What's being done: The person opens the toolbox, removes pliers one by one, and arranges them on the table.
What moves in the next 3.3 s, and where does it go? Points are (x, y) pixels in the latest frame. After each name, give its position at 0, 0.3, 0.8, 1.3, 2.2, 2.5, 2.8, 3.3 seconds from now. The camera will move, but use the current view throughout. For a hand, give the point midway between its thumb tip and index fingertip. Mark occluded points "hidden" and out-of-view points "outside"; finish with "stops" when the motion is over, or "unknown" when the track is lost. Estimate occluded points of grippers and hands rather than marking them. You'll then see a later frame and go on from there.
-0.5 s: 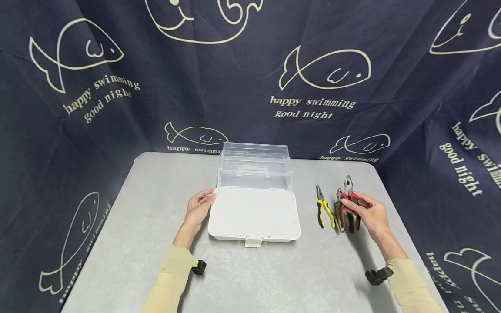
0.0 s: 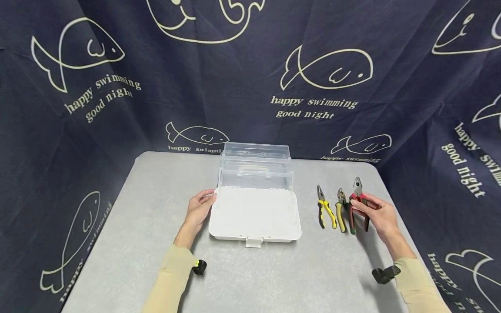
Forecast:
red and black pliers: (359, 199) (363, 201) (371, 205) (369, 208) (365, 213) stops
right hand: (361, 200) (367, 201) (374, 205) unknown

